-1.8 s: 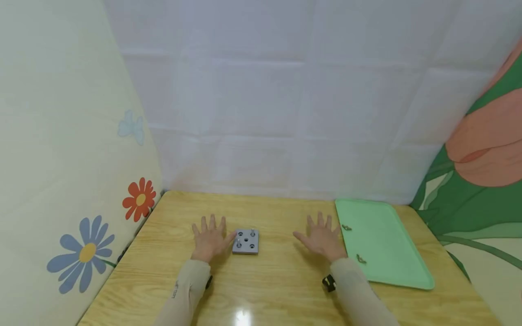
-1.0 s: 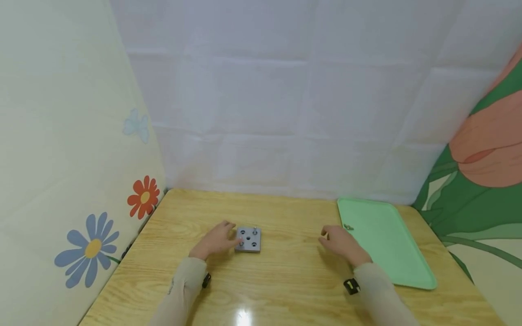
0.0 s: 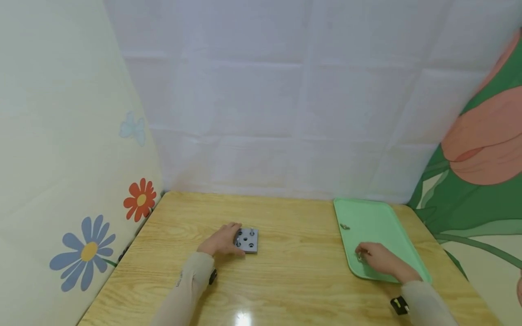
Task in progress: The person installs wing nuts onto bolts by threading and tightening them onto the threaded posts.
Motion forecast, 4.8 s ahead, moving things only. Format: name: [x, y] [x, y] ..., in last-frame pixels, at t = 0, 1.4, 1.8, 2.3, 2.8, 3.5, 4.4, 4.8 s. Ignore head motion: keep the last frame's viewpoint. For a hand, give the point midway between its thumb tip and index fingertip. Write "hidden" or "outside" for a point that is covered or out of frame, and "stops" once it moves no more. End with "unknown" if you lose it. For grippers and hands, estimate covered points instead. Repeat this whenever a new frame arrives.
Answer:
grey square plate with bolts: [245, 240] [254, 242] [258, 245] [263, 249] [269, 250] [277, 254] [283, 255] [283, 255]
metal wing nut: [360, 256] [355, 246] [345, 245] [328, 243] [315, 238] [303, 239] [290, 240] [289, 239]
left hand: [245, 242] [255, 246] [258, 248] [263, 252] [268, 253] [275, 258] [282, 258] [282, 258]
right hand: [361, 256] [356, 252] [347, 250] [331, 247] [317, 244] [305, 246] [292, 245] [291, 245]

